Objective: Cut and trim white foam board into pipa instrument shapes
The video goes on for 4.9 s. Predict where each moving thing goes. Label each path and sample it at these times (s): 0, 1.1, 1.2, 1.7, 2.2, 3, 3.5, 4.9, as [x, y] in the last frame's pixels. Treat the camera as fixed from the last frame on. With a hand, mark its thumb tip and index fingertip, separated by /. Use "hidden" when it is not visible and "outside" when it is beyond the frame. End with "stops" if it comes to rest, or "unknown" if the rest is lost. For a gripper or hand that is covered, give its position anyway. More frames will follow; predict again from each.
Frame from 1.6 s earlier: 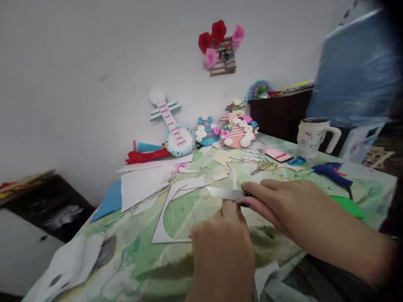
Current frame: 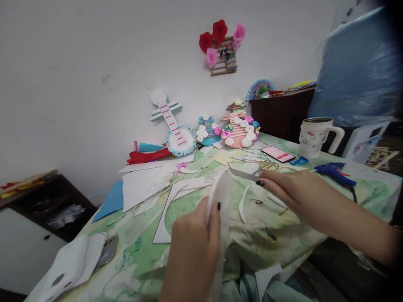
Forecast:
white pipa-shaped foam board: [220, 222] [228, 227] [228, 226] [224, 265] [227, 283] [219, 284] [219, 285] hidden
green utility knife: hidden [285, 192] [287, 193] [276, 231] outside outside [266, 294] outside
left hand: [214, 206]/[217, 216] [189, 170]/[188, 176] [188, 169]/[187, 175] [201, 186]/[207, 206] [196, 193]/[195, 210] [189, 193]/[191, 205] [190, 195]/[188, 209] unknown

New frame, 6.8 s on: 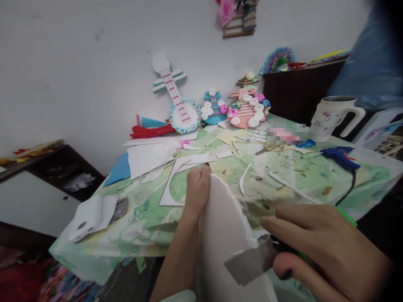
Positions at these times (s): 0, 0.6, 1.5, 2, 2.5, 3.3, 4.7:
white pipa-shaped foam board: [227, 241] [227, 240] [209, 213] [196, 176] [202, 166] [195, 153] [192, 171]
green utility knife: [278, 247] [278, 247] [244, 152] [240, 155] stops
gold scissors: [269, 148] [269, 148] [269, 148] [269, 148] [261, 146] [225, 128] [223, 145]
left hand: [207, 166]/[206, 182] [209, 168]/[207, 183] [198, 160]/[201, 179] [181, 151]/[180, 150] [184, 147]/[183, 144] [176, 140]/[173, 138] [177, 153]/[177, 148]
right hand: [271, 261]/[264, 240] [271, 263]/[270, 249] [241, 157]/[241, 152] [260, 145]/[260, 142] [270, 133]/[263, 139] [218, 136]/[218, 131] [216, 156]/[215, 147]

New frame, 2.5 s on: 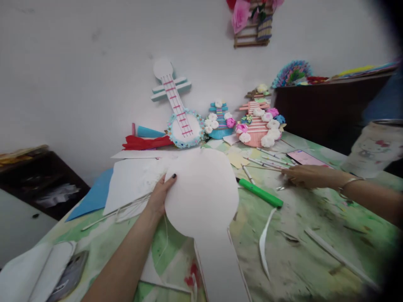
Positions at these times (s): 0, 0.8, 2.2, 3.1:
white pipa-shaped foam board: [203, 206] [195, 190] [188, 219] [194, 216]
gold scissors: [288, 181] [242, 159] [236, 182] [236, 197]
left hand: [179, 177]/[178, 170] [167, 170]/[165, 163] [167, 189]/[170, 176] [176, 196]/[177, 184]
right hand: [300, 163]/[288, 170] [230, 168]/[229, 158] [226, 198]/[224, 180] [235, 201]/[219, 189]

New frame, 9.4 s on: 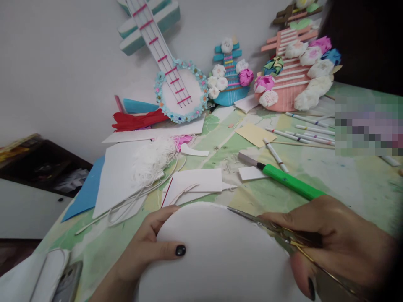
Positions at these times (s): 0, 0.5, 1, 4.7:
white pipa-shaped foam board: [217, 260] [218, 252] stops
gold scissors: [283, 235] [285, 229] [287, 224] [287, 234]
left hand: [182, 247]/[182, 212] [178, 238]/[182, 210] [177, 235]/[179, 205] [183, 240]/[181, 212]

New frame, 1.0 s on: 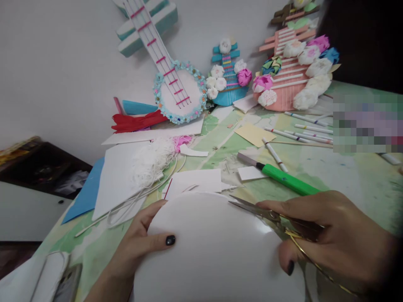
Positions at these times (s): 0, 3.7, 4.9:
gold scissors: [286, 225] [287, 235] [289, 216]
left hand: [175, 237]/[178, 206] [181, 242]/[180, 213] [175, 223]/[174, 193]
right hand: [273, 253]/[278, 246] [283, 276]/[298, 278] [273, 231]/[290, 235]

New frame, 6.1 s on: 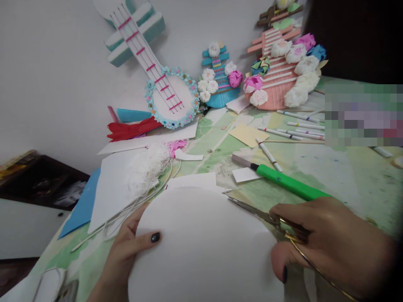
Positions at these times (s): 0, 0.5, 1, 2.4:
gold scissors: [282, 225] [288, 222] [283, 224] [286, 235]
left hand: [163, 229]/[161, 195] [158, 225]/[154, 196] [160, 225]/[154, 195] [158, 228]/[146, 197]
right hand: [263, 255]/[283, 240] [263, 258]/[291, 245] [265, 260]/[277, 233] [284, 258]/[286, 273]

